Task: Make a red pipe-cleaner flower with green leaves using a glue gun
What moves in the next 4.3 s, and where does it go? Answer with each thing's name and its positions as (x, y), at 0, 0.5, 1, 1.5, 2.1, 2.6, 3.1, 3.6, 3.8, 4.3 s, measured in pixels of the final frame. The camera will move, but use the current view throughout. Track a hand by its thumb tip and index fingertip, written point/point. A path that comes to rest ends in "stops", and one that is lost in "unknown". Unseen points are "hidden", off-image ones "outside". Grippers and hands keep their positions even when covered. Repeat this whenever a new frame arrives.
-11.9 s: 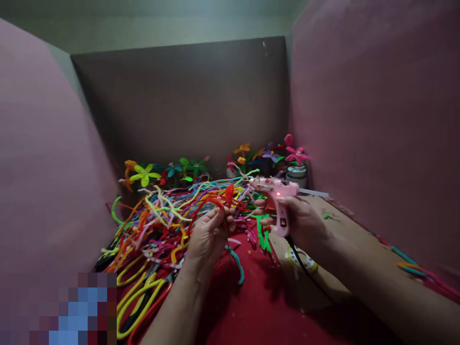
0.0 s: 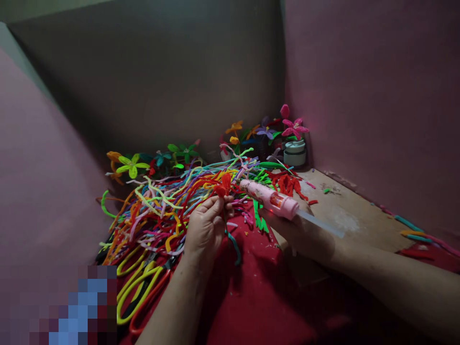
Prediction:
pink hot glue gun: (272, 199) (321, 205) (346, 208) (362, 215) stops
red pipe-cleaner flower on a thin stem: (221, 192) (223, 191) (225, 192) (237, 202) (244, 205) (251, 211) stops
left hand: (225, 198)/(226, 199) (226, 198)/(226, 199) (228, 198)/(228, 198) (236, 207)/(240, 206) (244, 207)/(245, 207) (252, 215)/(256, 216) (254, 217)/(257, 219) (255, 216)/(256, 224) stops
right hand: (263, 211)/(253, 199) (322, 214)/(318, 194) (358, 215)/(350, 204) (275, 201)/(267, 195) (264, 198)/(262, 192) (260, 206)/(259, 203) (258, 207)/(257, 209) (262, 204)/(256, 211) (260, 206)/(256, 210) (259, 208)/(258, 212)

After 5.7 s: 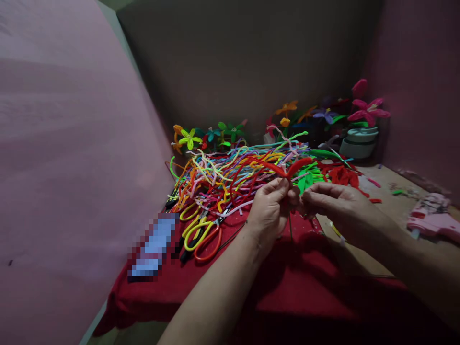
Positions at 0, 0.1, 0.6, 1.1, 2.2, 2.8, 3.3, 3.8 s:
red pipe-cleaner flower on a thin stem: (287, 176) (282, 175) (292, 181) (303, 178) (297, 182) (288, 172) stops
left hand: (293, 179)/(292, 190) (289, 178)/(289, 184) (301, 186)/(296, 186) (308, 184)/(308, 182) (311, 189)/(306, 190) (297, 181)/(292, 183) (296, 182)/(292, 184) (300, 183)/(296, 187)
right hand: (302, 196)/(302, 203) (301, 195)/(301, 204) (294, 198)/(294, 206) (302, 195)/(305, 210) (303, 203)/(301, 210) (351, 158)/(339, 159) (327, 166)/(327, 165) (342, 158)/(339, 158)

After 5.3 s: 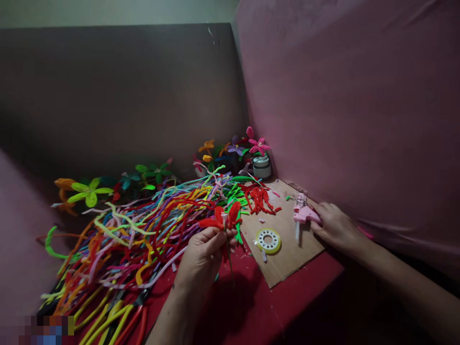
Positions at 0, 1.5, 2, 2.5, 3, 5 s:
pink hot glue gun: (306, 213) (215, 218) (214, 220) (216, 220) (220, 220) (223, 222)
red pipe-cleaner flower on a thin stem: (219, 223) (191, 216) stops
red pipe-cleaner petal: (234, 213) (202, 207) stops
left hand: (229, 232)/(231, 233) (203, 222)/(204, 222) stops
right hand: (315, 218)/(306, 201) (235, 227)/(224, 222) (235, 229)/(223, 218) (234, 229)/(224, 219) (237, 229)/(227, 221) (239, 239)/(237, 239)

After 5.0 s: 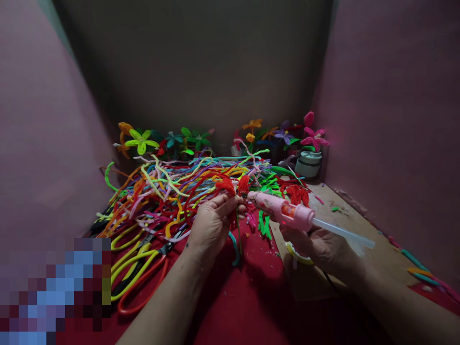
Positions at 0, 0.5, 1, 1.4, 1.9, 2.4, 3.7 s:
pink hot glue gun: (283, 210) (280, 218) (348, 221) (347, 225) (354, 227) (367, 232) (367, 232)
red pipe-cleaner flower on a thin stem: (230, 190) (223, 186) (230, 188) (232, 190) (243, 195) (255, 205) (265, 214)
red pipe-cleaner petal: (244, 184) (236, 180) (242, 182) (245, 184) (260, 189) (280, 205) (282, 216)
left hand: (241, 199)/(241, 199) (233, 195)/(232, 196) (238, 197)/(236, 198) (240, 199)/(238, 199) (255, 207)/(252, 207) (260, 215)/(260, 216) (273, 223)/(272, 232)
right hand: (283, 235)/(278, 233) (281, 231)/(277, 224) (354, 233)/(343, 215) (356, 234)/(344, 219) (304, 221)/(292, 210) (278, 208)/(278, 200) (282, 215)/(281, 217)

